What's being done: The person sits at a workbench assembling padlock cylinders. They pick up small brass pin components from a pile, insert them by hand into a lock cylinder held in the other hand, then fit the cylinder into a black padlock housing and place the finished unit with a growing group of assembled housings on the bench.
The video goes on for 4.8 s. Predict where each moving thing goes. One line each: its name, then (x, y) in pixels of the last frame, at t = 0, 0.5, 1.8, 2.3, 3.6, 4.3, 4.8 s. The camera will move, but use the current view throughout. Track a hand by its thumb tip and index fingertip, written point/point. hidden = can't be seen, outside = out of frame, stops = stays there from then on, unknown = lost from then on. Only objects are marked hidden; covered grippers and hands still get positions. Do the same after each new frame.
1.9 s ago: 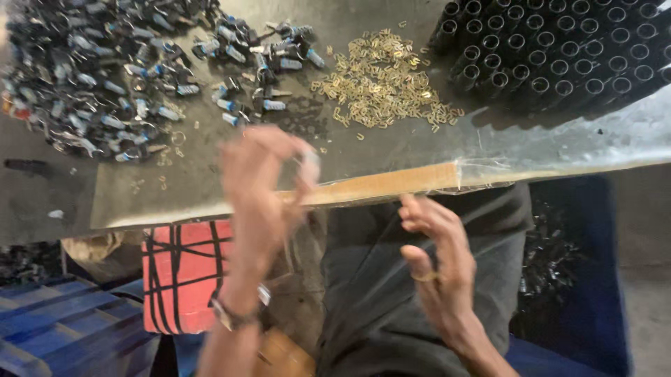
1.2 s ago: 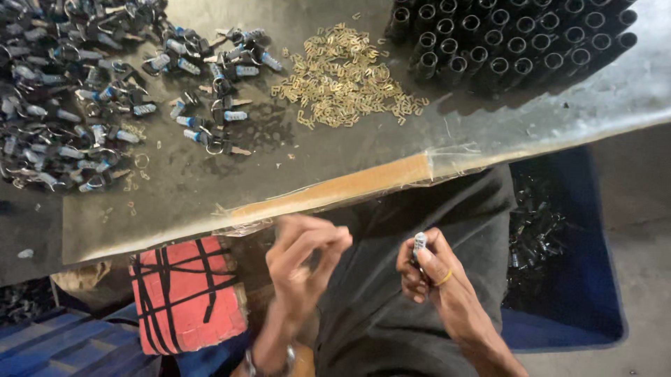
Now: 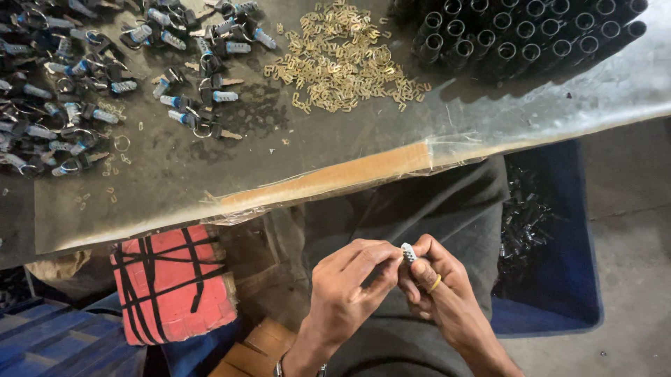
lock cylinder with keys: (409, 254) (409, 254) (367, 251) (365, 242) (421, 255) (544, 208) hidden
lock cylinder with keys: (221, 96) (221, 96) (221, 96) (221, 96) (221, 96) (221, 96) (242, 114)
black tubular lock housing: (527, 58) (527, 58) (527, 58) (570, 106) (453, 248) (545, 223) hidden
left hand: (398, 261)/(394, 251) (397, 261)/(393, 252) (361, 250)/(374, 253) (356, 242)/(383, 225) (413, 262)/(395, 261) (276, 183)/(285, 166) (260, 125)/(249, 117)
right hand: (420, 259)/(411, 262) (421, 257)/(414, 261) (526, 78)/(558, 52) (570, 113)/(581, 89) (452, 230)/(451, 233) (549, 212)/(547, 215) (442, 225)/(443, 214)

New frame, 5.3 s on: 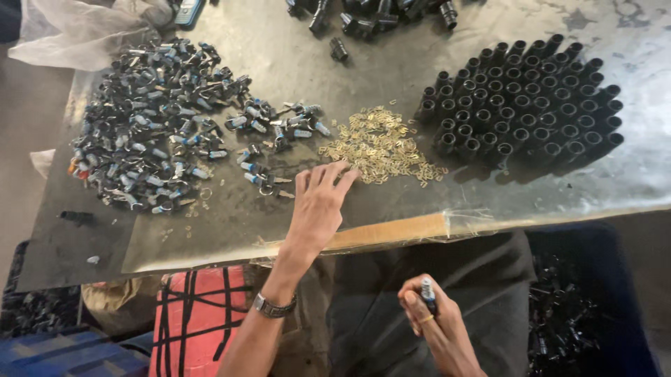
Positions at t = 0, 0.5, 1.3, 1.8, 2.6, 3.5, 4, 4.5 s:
lock cylinder with keys: (428, 292) (432, 293) (419, 285) (421, 289) (426, 306) (431, 304) (432, 300) (432, 315)
small brass U-shaped clip: hidden (357, 192) (342, 250) (389, 272) (408, 298) (420, 298) (426, 294) hidden
left hand: (331, 194)/(353, 168) (333, 215)/(354, 190) (336, 257)/(341, 248) (383, 271)/(387, 266) (401, 299)/(401, 294) (413, 300)/(410, 294) (420, 301)/(415, 292) (424, 313)/(425, 300)
right hand: (410, 293)/(406, 301) (425, 301)/(417, 304) (429, 295)/(410, 289) (419, 304)/(416, 292) (426, 313)/(415, 307) (446, 309)/(413, 318) (448, 305)/(418, 316) (437, 316)/(422, 329)

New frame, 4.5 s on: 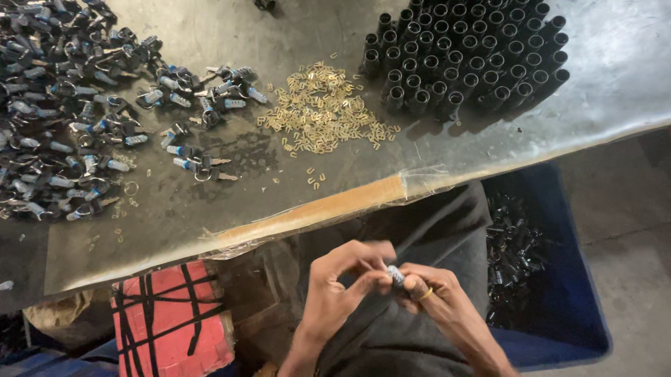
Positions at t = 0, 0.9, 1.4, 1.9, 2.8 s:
lock cylinder with keys: (396, 276) (351, 259) (376, 290) (404, 304) (417, 309)
black tubular lock housing: (452, 104) (460, 150) (433, 296) (438, 300) (448, 306)
left hand: (388, 278)/(387, 265) (351, 259)/(361, 255) (357, 293)/(377, 312) (390, 310)/(394, 336) (405, 323)/(392, 320)
right hand: (401, 277)/(389, 291) (460, 161)/(472, 150) (456, 289)/(439, 280) (451, 290)/(442, 284) (443, 291)/(435, 291)

